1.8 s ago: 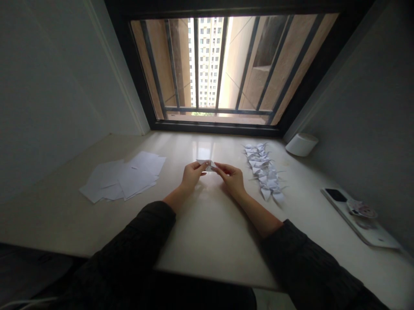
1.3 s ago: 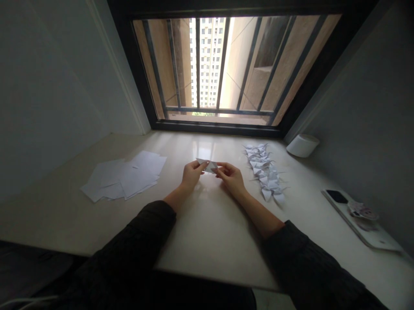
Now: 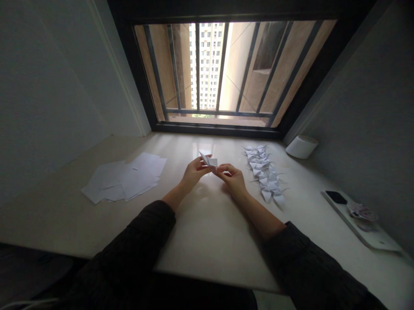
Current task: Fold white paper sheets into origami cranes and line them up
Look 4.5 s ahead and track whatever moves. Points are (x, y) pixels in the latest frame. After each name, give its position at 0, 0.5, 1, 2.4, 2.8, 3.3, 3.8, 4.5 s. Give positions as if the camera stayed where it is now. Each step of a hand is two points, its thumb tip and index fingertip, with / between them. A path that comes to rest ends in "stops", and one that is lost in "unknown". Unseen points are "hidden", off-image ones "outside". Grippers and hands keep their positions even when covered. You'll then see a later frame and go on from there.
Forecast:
partly folded white paper crane: (210, 161) (208, 164) (213, 171) (204, 166) (204, 169) (208, 166) (210, 164) (212, 166)
left hand: (214, 168)/(212, 156) (211, 170)/(211, 160) (220, 179)/(223, 168) (209, 173)/(210, 168) (210, 174)/(212, 172) (213, 174)/(210, 160) (212, 169)/(209, 154) (212, 172)/(216, 158)
right hand: (216, 172)/(216, 172) (219, 169)/(218, 168) (220, 174)/(214, 167) (213, 175)/(213, 165) (215, 175)/(214, 167) (219, 170)/(217, 166) (218, 171)/(215, 167) (216, 171)/(215, 163)

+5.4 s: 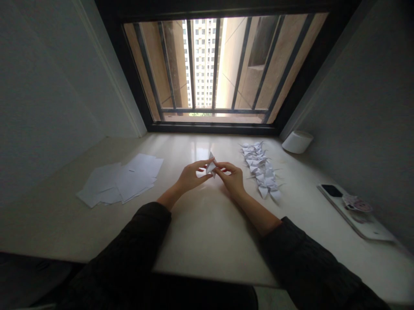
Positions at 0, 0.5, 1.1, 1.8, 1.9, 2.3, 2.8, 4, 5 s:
left hand: (213, 177)/(214, 159) (212, 173)/(213, 159) (213, 168)/(215, 167) stops

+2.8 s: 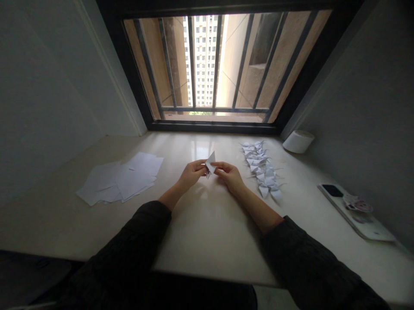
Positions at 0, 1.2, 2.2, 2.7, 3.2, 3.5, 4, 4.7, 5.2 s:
left hand: (212, 168)/(213, 160) (210, 168)/(209, 163) (210, 167)/(208, 159) (210, 166)/(208, 165) (211, 168)/(211, 164) (210, 166)/(211, 167) (209, 163)/(209, 165) (204, 160)/(206, 159) (203, 159)/(206, 161)
right hand: (213, 170)/(212, 165) (215, 169)/(215, 165) (212, 171)/(209, 165) (216, 166)/(216, 162) (215, 166)/(214, 161) (213, 167)/(211, 163) (210, 169)/(210, 174) stops

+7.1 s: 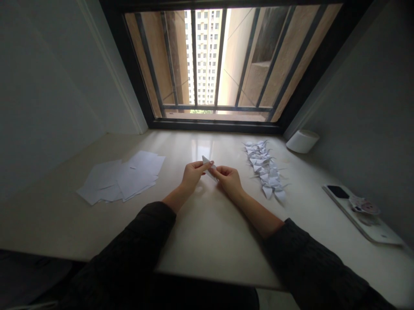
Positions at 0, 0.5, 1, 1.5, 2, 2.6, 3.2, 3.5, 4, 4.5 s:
partly folded white paper crane: (209, 166) (209, 167) (210, 168) (215, 165) (209, 169) (214, 165) (212, 170) (213, 166) (214, 164) (217, 161)
right hand: (212, 169)/(214, 177) (211, 170)/(212, 177) (211, 170)/(212, 176) (216, 166)/(216, 173) (210, 171)/(210, 175) (216, 167)/(218, 174) (217, 167)/(223, 161) (218, 165)/(223, 163) (214, 168)/(220, 166) (219, 165)/(219, 165)

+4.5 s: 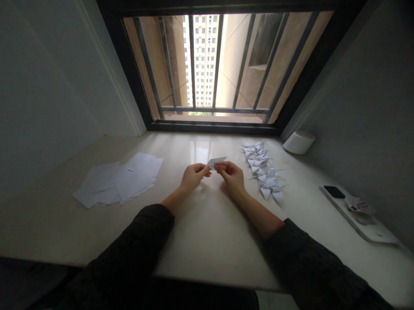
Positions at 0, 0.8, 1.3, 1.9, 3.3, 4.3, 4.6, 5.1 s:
left hand: (212, 166)/(211, 171) (208, 165)/(210, 169) (209, 164)/(209, 161) stops

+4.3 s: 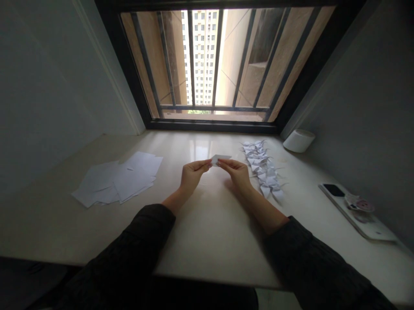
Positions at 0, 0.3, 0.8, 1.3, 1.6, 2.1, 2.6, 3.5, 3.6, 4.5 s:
left hand: (212, 166)/(211, 160) (211, 165)/(210, 159) (212, 165)/(212, 160) (214, 167)/(212, 159) (212, 166)/(211, 159) (212, 165)/(210, 157) (215, 168)/(213, 166) (214, 165)/(218, 168) (216, 168)/(218, 165) (213, 165)/(213, 171)
right hand: (219, 164)/(219, 160) (218, 165)/(219, 161) (219, 164)/(220, 161) (219, 165)/(219, 161) (219, 165)/(219, 161) (219, 165)/(220, 161) (217, 165)/(220, 164) (224, 162)/(227, 160) (226, 161)/(228, 159) (221, 164)/(226, 165)

